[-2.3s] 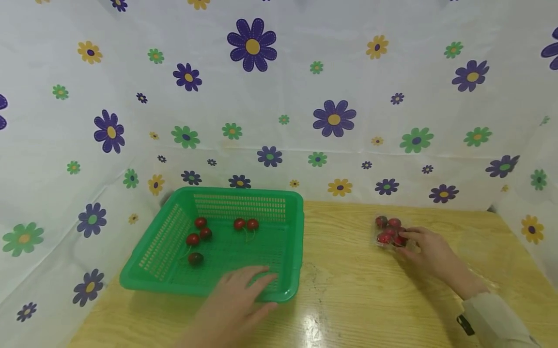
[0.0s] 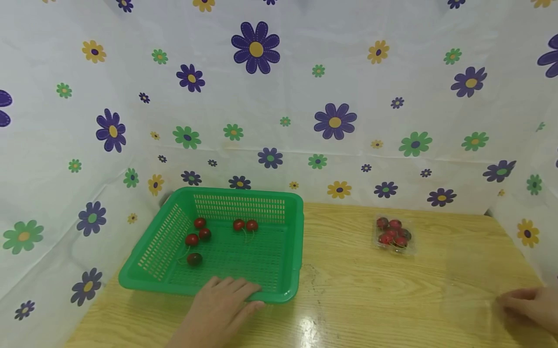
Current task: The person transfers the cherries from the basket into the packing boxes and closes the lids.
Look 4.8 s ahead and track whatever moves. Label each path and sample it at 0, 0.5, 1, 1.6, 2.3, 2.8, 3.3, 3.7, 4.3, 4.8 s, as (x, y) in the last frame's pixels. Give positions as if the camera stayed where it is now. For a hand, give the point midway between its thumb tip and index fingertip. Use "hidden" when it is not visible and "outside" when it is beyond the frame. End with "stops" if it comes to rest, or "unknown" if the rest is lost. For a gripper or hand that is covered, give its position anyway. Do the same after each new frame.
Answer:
open clear clamshell box: hidden hidden (418, 320) (381, 306) (374, 290) (367, 288) (368, 283) (364, 283) (360, 278) (360, 278)
left hand: (255, 288) (255, 288) (256, 288) (255, 288) (255, 288) (255, 289) (255, 288) (255, 288) (248, 267) (238, 238)

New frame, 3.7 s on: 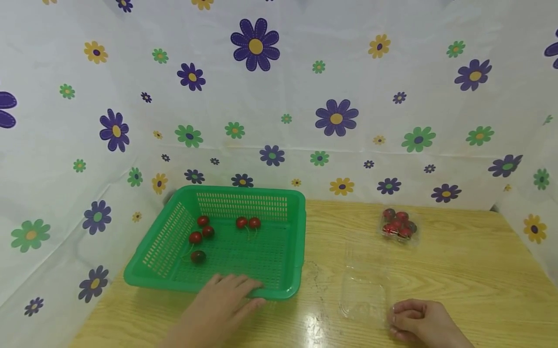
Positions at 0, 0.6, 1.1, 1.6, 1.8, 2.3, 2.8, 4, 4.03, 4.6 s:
pair of red cherries: (248, 222) (248, 222) (248, 222) (248, 222) (248, 222) (250, 223) (248, 225) (239, 233) stops
left hand: (257, 285) (250, 264) (240, 235) (240, 222) (241, 224) (241, 230) (239, 236) (235, 222) (236, 221) (233, 216)

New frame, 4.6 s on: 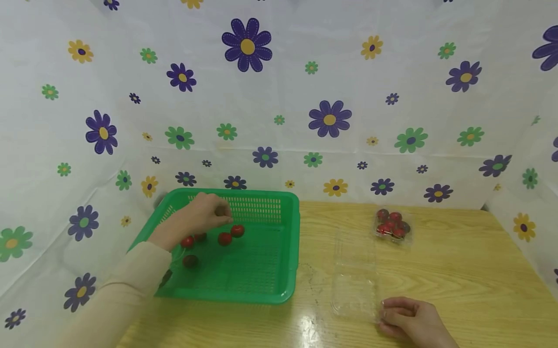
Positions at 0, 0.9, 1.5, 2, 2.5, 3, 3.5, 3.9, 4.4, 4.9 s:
pair of red cherries: (231, 235) (236, 238) (249, 247) (262, 253) (278, 259) (292, 269) (300, 276) (308, 278) (319, 289) (334, 296)
left hand: (226, 219) (226, 223) (236, 234) (249, 239) (265, 247) (279, 255) (289, 258) (294, 263) (304, 273) (318, 280)

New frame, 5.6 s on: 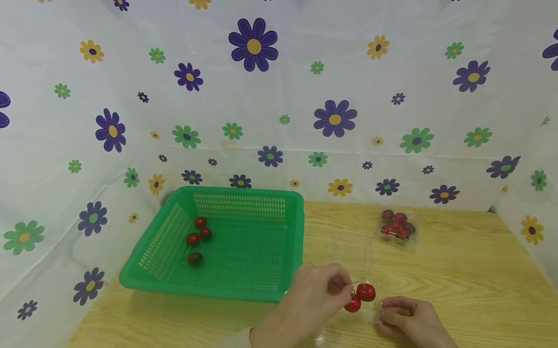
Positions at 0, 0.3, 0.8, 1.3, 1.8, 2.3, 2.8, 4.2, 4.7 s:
left hand: (338, 282) (345, 282) (349, 286) (348, 279) (343, 281) (336, 280) (335, 283) (346, 281) (355, 293)

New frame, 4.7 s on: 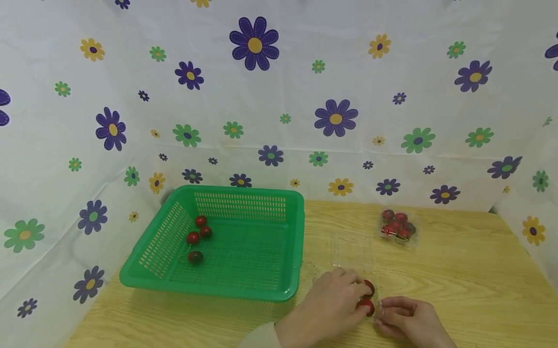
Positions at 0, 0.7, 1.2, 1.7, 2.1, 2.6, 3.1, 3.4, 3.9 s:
left hand: (355, 293) (345, 294) (309, 272) (275, 258) (260, 253) (241, 247) (228, 244) (224, 244) (216, 248)

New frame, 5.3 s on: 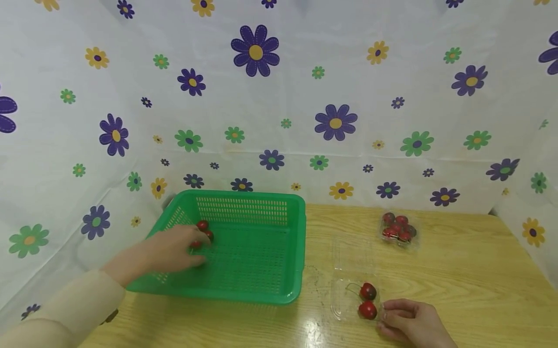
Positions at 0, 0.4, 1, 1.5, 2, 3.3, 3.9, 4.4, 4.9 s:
pair of red and dark cherries: (196, 251) (196, 251) (196, 251) (200, 253) (201, 263) (193, 271) (202, 261) stops

